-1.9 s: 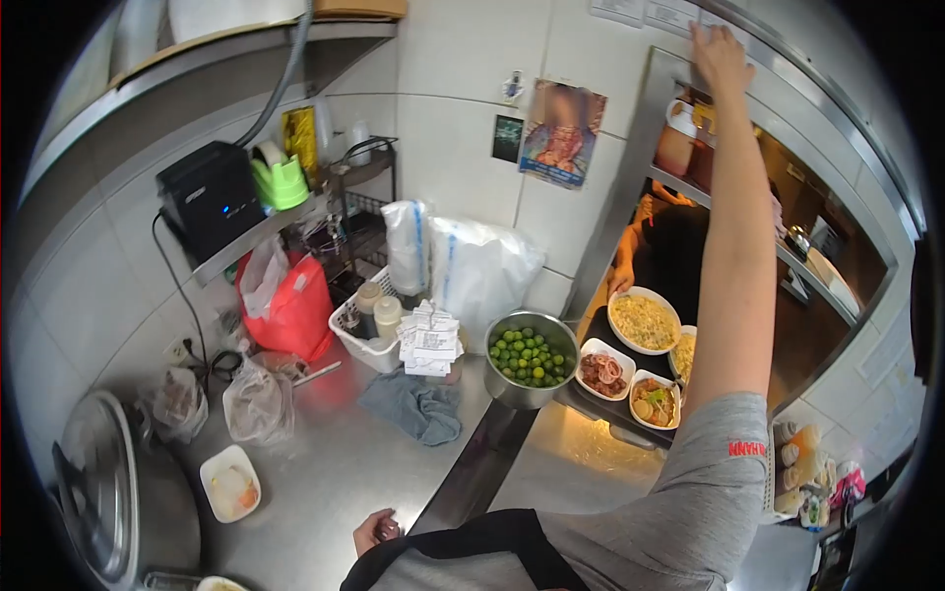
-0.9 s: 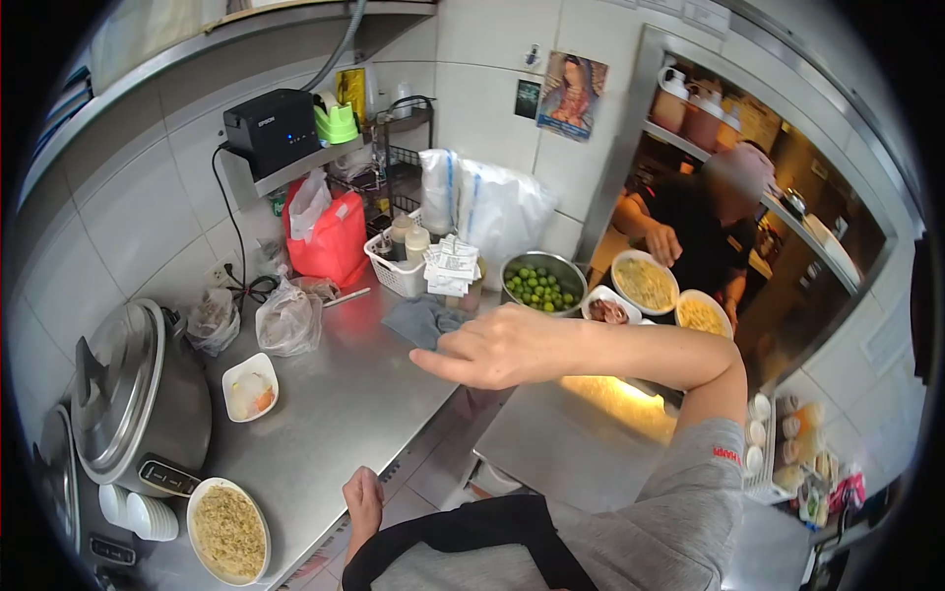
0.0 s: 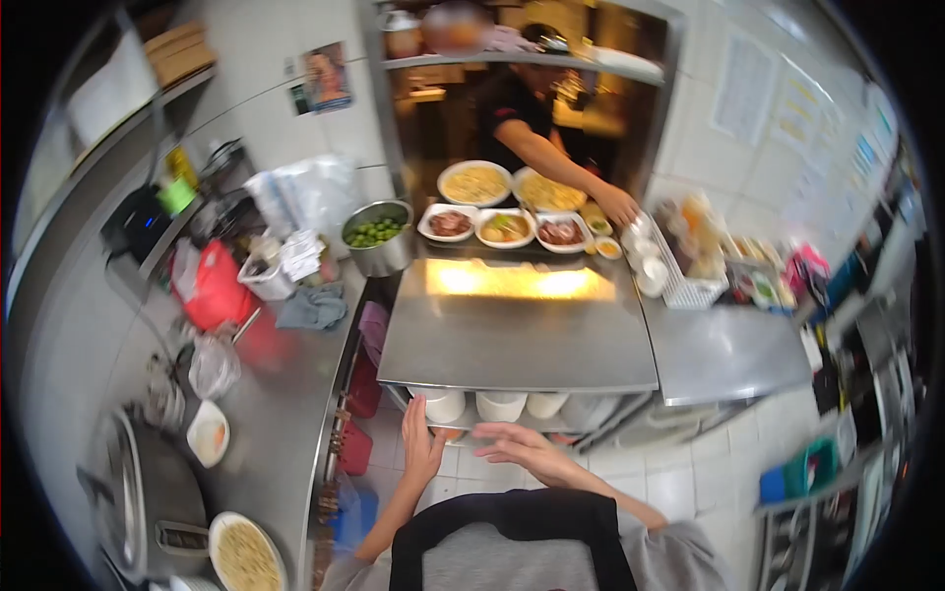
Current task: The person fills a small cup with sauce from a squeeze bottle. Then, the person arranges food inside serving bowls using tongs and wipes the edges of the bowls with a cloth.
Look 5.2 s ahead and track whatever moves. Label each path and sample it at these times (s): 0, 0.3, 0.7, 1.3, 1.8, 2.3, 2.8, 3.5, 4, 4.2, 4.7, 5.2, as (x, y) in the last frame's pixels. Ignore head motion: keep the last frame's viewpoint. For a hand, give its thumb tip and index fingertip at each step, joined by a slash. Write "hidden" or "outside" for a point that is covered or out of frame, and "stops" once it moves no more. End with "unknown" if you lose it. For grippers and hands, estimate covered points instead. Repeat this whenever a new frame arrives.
small white sauce cup: (651, 279) (651, 279) (651, 279) (655, 271) (631, 267) (588, 313) (593, 320) (601, 334) (602, 335) (601, 336) (611, 286) (619, 305)
large squeeze bottle of brown sauce: (703, 236) (703, 236) (703, 236) (703, 236) (703, 236) (703, 236) (703, 236) (703, 236) (714, 227) (736, 202) (700, 244) (692, 290)
left hand: (446, 426)/(421, 395) (461, 413)/(430, 389) (507, 403)/(481, 378) (506, 386)/(485, 362) (482, 365)/(460, 339) (540, 340)/(530, 308) (595, 346)/(593, 325) (608, 354)/(593, 311) (609, 354)/(587, 310) (607, 353)/(585, 307) (620, 304)/(588, 247) (625, 323)/(610, 261)
right hand: (499, 436)/(479, 427) (596, 383)/(589, 368) (618, 390)/(618, 366) (648, 280)/(647, 269) (635, 272)/(635, 272) (638, 276)/(648, 252) (651, 289)/(653, 281) (727, 211)/(725, 198) (707, 231)/(724, 203) (742, 191)/(768, 174) (704, 268)/(707, 219) (682, 299)/(653, 274)

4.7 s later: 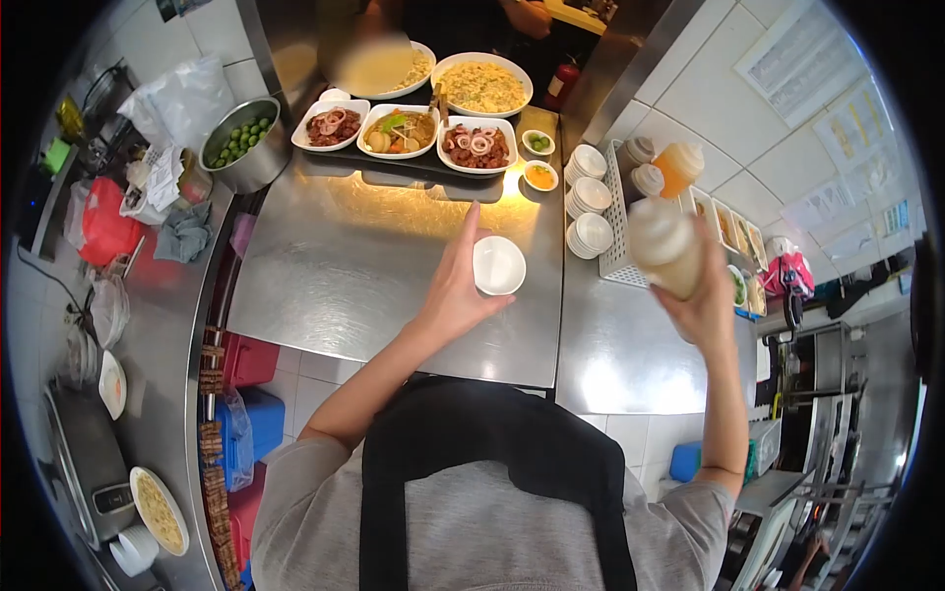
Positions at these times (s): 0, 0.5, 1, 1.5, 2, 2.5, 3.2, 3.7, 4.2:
small white sauce cup: (498, 266) (507, 294) (518, 304) (548, 304) (536, 274) stops
large squeeze bottle of brown sauce: (667, 248) (616, 310) (634, 322) (618, 364) (801, 255) (715, 212) hidden hidden hidden
white oval plate of fried rice: (160, 511) (160, 511) (160, 511) (160, 511) (160, 511) (160, 511) (160, 511) (160, 518) (158, 485)
left hand: (508, 293)/(469, 200) (510, 321)/(504, 226) (522, 331)/(521, 241) (554, 335)/(546, 243) (544, 296)/(534, 235) (464, 312)/(418, 265) (321, 436)/(287, 420) (181, 546)/(188, 559) (181, 511)/(178, 527)
right hand: (661, 283)/(696, 212) (607, 318)/(572, 266) (629, 328)/(601, 277) (604, 374)/(618, 310) (776, 250)/(808, 246) (692, 208)/(720, 187) (498, 311)/(481, 280) (251, 468)/(222, 444) (186, 419)/(173, 400)

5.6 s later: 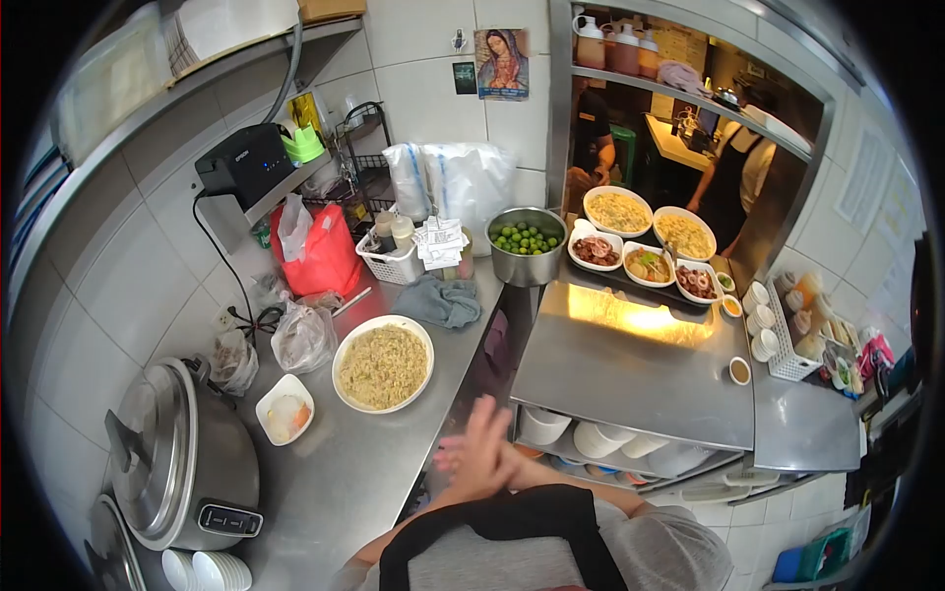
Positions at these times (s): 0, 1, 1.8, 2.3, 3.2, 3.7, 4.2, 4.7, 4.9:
left hand: (513, 451)/(497, 408) (697, 459)/(718, 476) (773, 510)/(757, 534) (737, 543)/(723, 537) (715, 546)/(703, 542) outside unknown
right hand: (485, 416)/(452, 430) (669, 528)/(703, 486) (738, 526)/(754, 518) (719, 526)/(720, 521) (695, 531)/(689, 532) outside outside outside outside

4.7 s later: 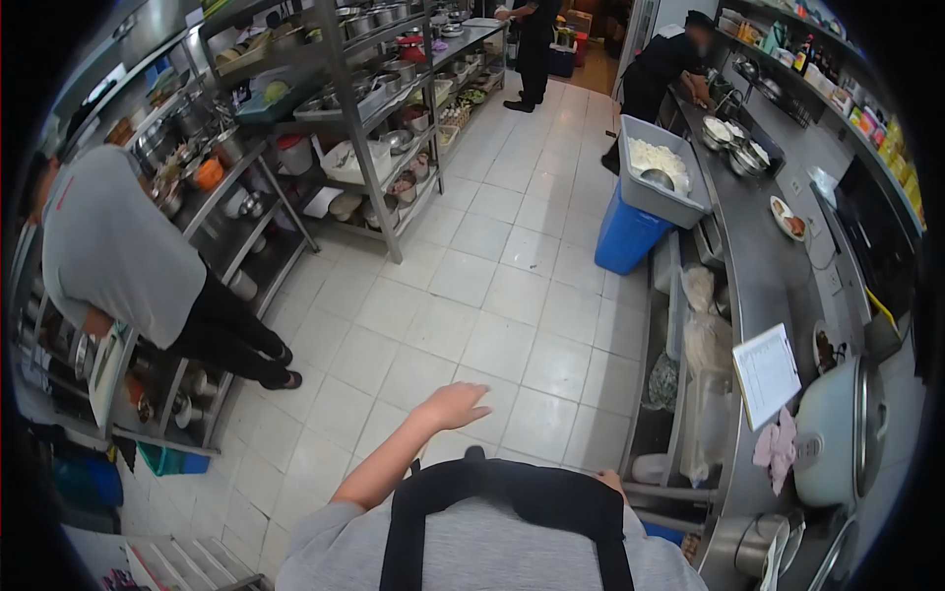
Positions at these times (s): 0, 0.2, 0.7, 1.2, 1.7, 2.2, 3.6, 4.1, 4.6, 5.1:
white square bowl of orange glazed food: hidden hidden hidden hidden (364, 51) (364, 51) (351, 62) (381, 28) (471, 50) (525, 85)
left hand: (490, 410)/(486, 387) (532, 332)/(534, 317) (410, 288)/(401, 296) (442, 184)/(435, 192) (458, 115)/(454, 118) (447, 140)/(448, 146) (514, 92)/(517, 98) (484, 79)/(482, 84) (491, 45)/(483, 54) (541, 76)/(538, 90)
right hand: (592, 472)/(594, 475) (593, 443)/(593, 452) (559, 233)/(568, 240) (545, 184)/(552, 190) (549, 162)/(553, 164) (441, 28)/(438, 31) (356, 61)/(352, 63) (386, 25)/(382, 28) (462, 44)/(461, 48) (510, 79)/(510, 85)

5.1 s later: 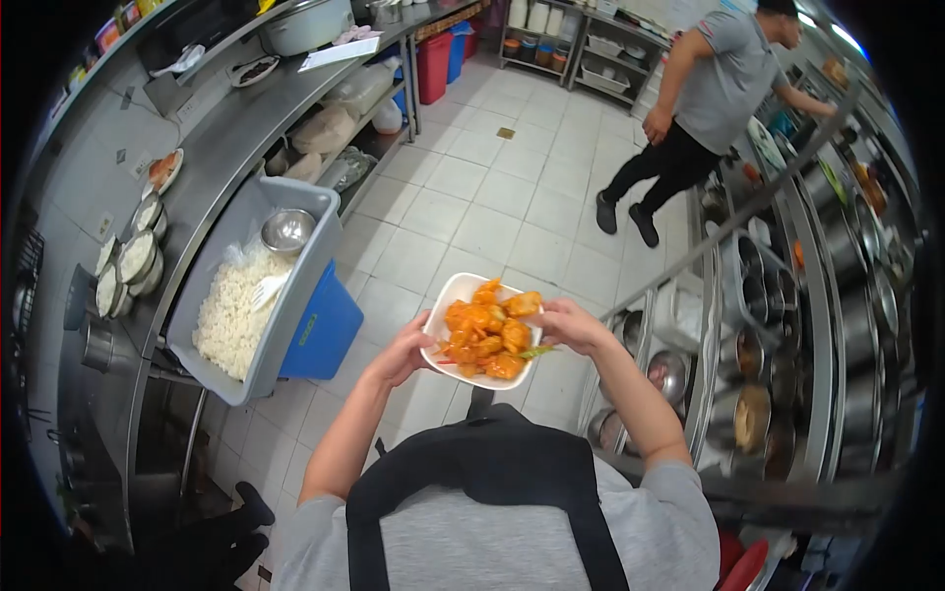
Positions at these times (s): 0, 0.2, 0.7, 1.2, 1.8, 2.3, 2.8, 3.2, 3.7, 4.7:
white square bowl of orange glazed food: (483, 329) (458, 230) (444, 98) (461, 43) (412, 25) (391, 33) (396, 24) (398, 20) (385, 19) (382, 16)
dark blue-gray cloth: hidden hidden hidden hidden hidden hidden hidden (351, 32) outside outside
left hand: (436, 337)/(450, 311) (413, 240)/(419, 224) (419, 100)/(421, 101) (445, 41)/(445, 46) (408, 26)/(399, 33) (395, 36)/(385, 46) (410, 25)/(398, 36) (411, 19)/(398, 32) (396, 20)/(383, 31) (391, 17)/(378, 27)
right hand: (530, 311)/(524, 318) (502, 189)/(501, 209) (567, 171)/(564, 178) (583, 192)/(587, 198) (431, 19)/(431, 20) (361, 32)/(360, 34) (369, 35)/(364, 37) (347, 39)/(344, 40) outside outside

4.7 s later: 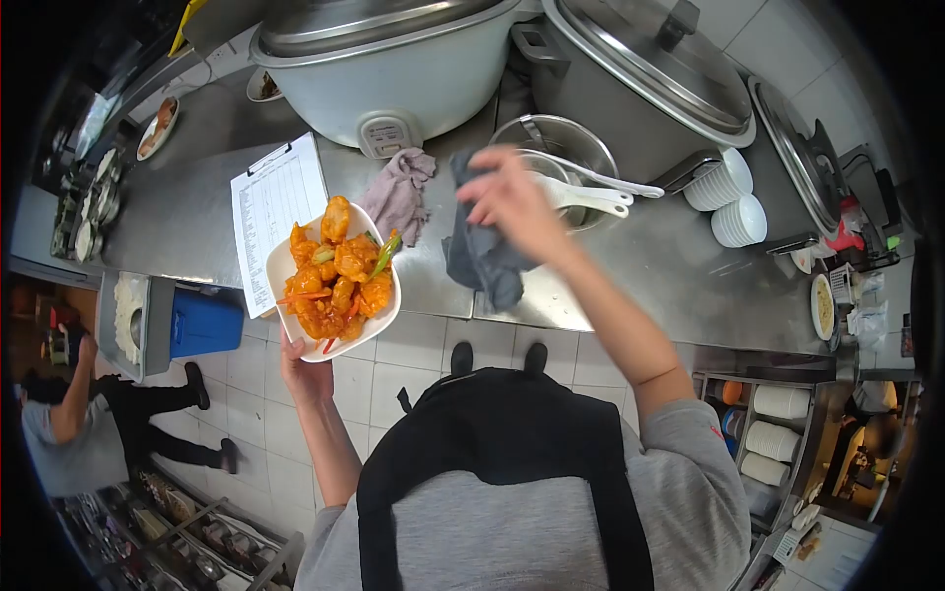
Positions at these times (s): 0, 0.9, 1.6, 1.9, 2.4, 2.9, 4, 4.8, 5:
white square bowl of orange glazed food: (334, 281) (640, 297) (649, 253) stops
dark blue-gray cloth: (484, 244) (732, 284) (752, 298) stops
small metal tongs: hidden hidden hidden hidden (526, 122) (582, 220) (691, 280) (701, 259) (707, 257)
left hand: (295, 336)/(294, 298) (616, 324)/(605, 290) (627, 272)/(612, 256) (624, 294)/(616, 271) (506, 323)/(498, 304) (570, 299)/(567, 282) (620, 270)/(607, 241) stops
right hand: (477, 189)/(478, 175) (735, 293)/(744, 280) (754, 291)/(774, 278) (657, 183)/(656, 162) (538, 95)/(528, 91) (612, 247)/(612, 213) (697, 298)/(692, 301) (719, 274)/(720, 268) (725, 275)/(725, 268)

